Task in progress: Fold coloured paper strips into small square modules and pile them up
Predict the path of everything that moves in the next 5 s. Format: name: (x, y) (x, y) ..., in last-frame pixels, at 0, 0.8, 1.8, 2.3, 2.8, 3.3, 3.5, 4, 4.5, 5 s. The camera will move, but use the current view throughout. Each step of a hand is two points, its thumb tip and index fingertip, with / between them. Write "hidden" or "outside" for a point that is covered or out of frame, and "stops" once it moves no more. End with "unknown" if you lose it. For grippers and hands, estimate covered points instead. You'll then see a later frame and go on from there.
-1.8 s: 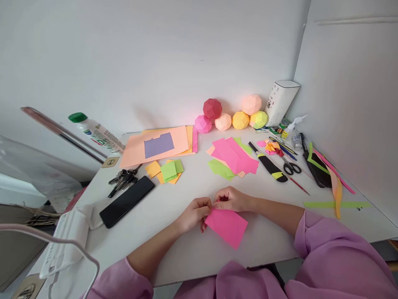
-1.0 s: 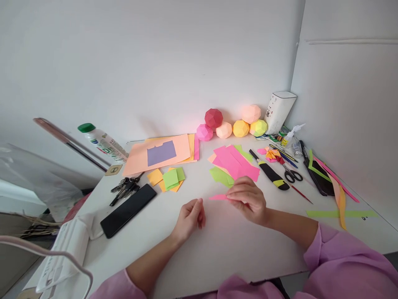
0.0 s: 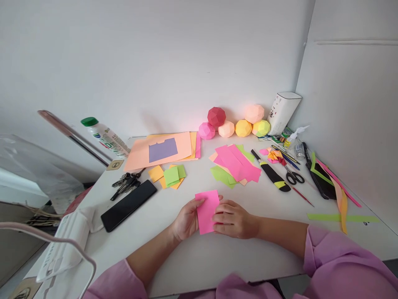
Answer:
pink paper strip: (208, 212) (213, 214) (215, 213) (216, 213) (215, 216) (216, 214) (217, 211) (217, 210) (216, 199) (209, 195)
left hand: (205, 199)/(220, 196) (213, 212)/(223, 210) (209, 213)/(221, 207) (212, 207)/(214, 206) (211, 205)/(213, 209) (216, 209)/(214, 213) (216, 210)/(212, 217) (216, 215)/(211, 221) (215, 207)/(212, 213) (209, 200)/(205, 208)
right hand: (217, 228)/(217, 232) (218, 207)/(216, 209) (218, 206)/(216, 207) (218, 207)/(215, 207) (217, 207)/(217, 209) (219, 206)/(221, 209) (220, 202)/(222, 205) (220, 202)/(223, 205) (217, 209)/(216, 193) (222, 198)/(222, 187)

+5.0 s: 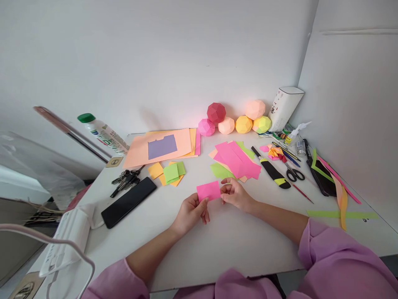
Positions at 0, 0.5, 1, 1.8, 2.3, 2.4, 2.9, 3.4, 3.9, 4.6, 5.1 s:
pink paper strip: (208, 192) (215, 195) (202, 185) (209, 192) (213, 195) (213, 196) (217, 194) (215, 208) (217, 211) (211, 211) (215, 209)
left hand: (209, 197)/(205, 205) (214, 203)/(212, 209) (204, 194)/(201, 201) (210, 198)/(207, 206) (214, 205)/(214, 207) (214, 206)/(214, 208) (204, 199)/(202, 202) (213, 205)/(210, 208) (213, 204)/(212, 206) (210, 201)/(206, 205) (206, 198)/(203, 203)
right hand: (222, 195)/(222, 184) (217, 206)/(216, 188) (224, 194)/(222, 181) (223, 198)/(219, 183) (218, 205)/(215, 196) (218, 205)/(214, 194) (221, 203)/(216, 192) (218, 203)/(218, 204) (218, 202)/(218, 205) (221, 200)/(223, 201) (220, 199)/(223, 202)

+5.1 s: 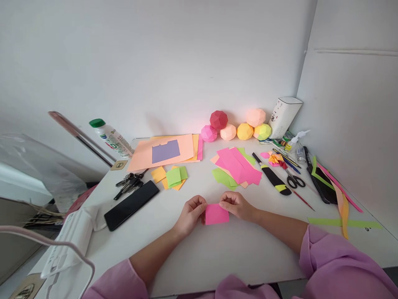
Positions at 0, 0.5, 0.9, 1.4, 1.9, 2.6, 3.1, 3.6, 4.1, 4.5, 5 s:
pink paper strip: (216, 214) (191, 182) (165, 180) stops
pink paper strip: (231, 165) (231, 165) (231, 165) (231, 165) (227, 168) (226, 176) (200, 214) (215, 231) (215, 215) stops
left hand: (207, 203)/(205, 208) (189, 186)/(188, 191) (203, 196)/(204, 195) (208, 207)/(212, 209) (208, 202)/(211, 205) (206, 196)/(212, 199) (204, 197)/(212, 193) (214, 212)/(223, 221) (216, 213)/(219, 203) (213, 207)/(214, 209) (212, 205)/(215, 208)
right hand: (221, 204)/(224, 207) (223, 197)/(223, 203) (221, 202)/(221, 207) (237, 182)/(236, 174) (240, 185)/(235, 179) (241, 173)/(240, 179) (213, 233)/(212, 236) (217, 211)/(221, 213) (220, 205)/(220, 208) (218, 209)/(225, 212) (219, 208)/(223, 212)

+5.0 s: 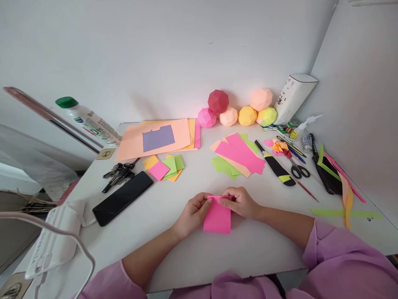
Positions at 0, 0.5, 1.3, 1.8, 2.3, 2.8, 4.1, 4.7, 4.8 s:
pink paper strip: (218, 215) (216, 214) (216, 214) (216, 214) (217, 215) (216, 215) (217, 217) (222, 190) (222, 190)
left hand: (212, 199)/(216, 201) (211, 197)/(214, 201) (211, 197)/(213, 201) (212, 197)/(214, 201) (211, 197)/(214, 202) (211, 197)/(214, 201) (218, 205)/(218, 209) (211, 195)/(207, 204) (211, 196)/(208, 204)
right hand: (220, 201)/(224, 205) (220, 201)/(225, 205) (220, 201)/(224, 205) (221, 201)/(224, 205) (220, 201)/(224, 206) (220, 201)/(224, 205) (222, 198)/(224, 201) (233, 177)/(235, 180) (233, 176)/(235, 180)

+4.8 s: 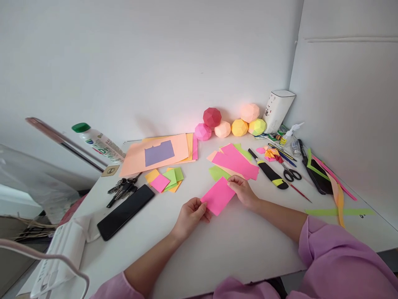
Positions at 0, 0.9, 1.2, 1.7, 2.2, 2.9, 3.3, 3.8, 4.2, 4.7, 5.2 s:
pink paper strip: (218, 196) (218, 193) (218, 190) (214, 190) (222, 236) (217, 239) (220, 238) (221, 215) (217, 216) (209, 201) (212, 198)
left hand: (208, 202)/(206, 211) (214, 204)/(210, 214) (215, 204)/(211, 217) (203, 197)/(204, 204) (210, 223)/(206, 227) (205, 223)/(202, 226) (211, 218)/(209, 226) (208, 210)/(207, 216) (213, 209)/(213, 215) (204, 196)/(206, 204) (197, 194)/(204, 193)
right hand: (228, 183)/(230, 187) (228, 180)/(230, 184) (229, 180)/(231, 183) (229, 185)/(231, 188) (216, 217)/(213, 214) (222, 201)/(223, 202) (216, 215)/(218, 219) (221, 195)/(225, 199) (219, 195)/(221, 200) (224, 204)/(211, 198) (222, 197)/(219, 199)

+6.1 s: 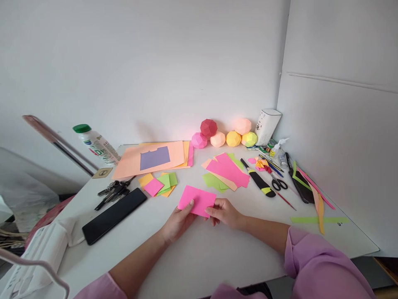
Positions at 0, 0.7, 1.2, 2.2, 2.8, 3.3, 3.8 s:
pink paper strip: (197, 201) (196, 211) (201, 214) (203, 211) stops
left hand: (196, 200)/(205, 203) (201, 209)/(207, 211) (204, 225)/(209, 232) (202, 206)/(206, 208) (200, 205)/(205, 206) (200, 205)/(205, 207) (201, 209)/(203, 207)
right hand: (207, 210)/(207, 215) (209, 220)/(207, 219) (208, 210)/(206, 214) (212, 205)/(212, 211) (211, 204)/(210, 209) (211, 203)/(207, 204) (211, 204)/(207, 205)

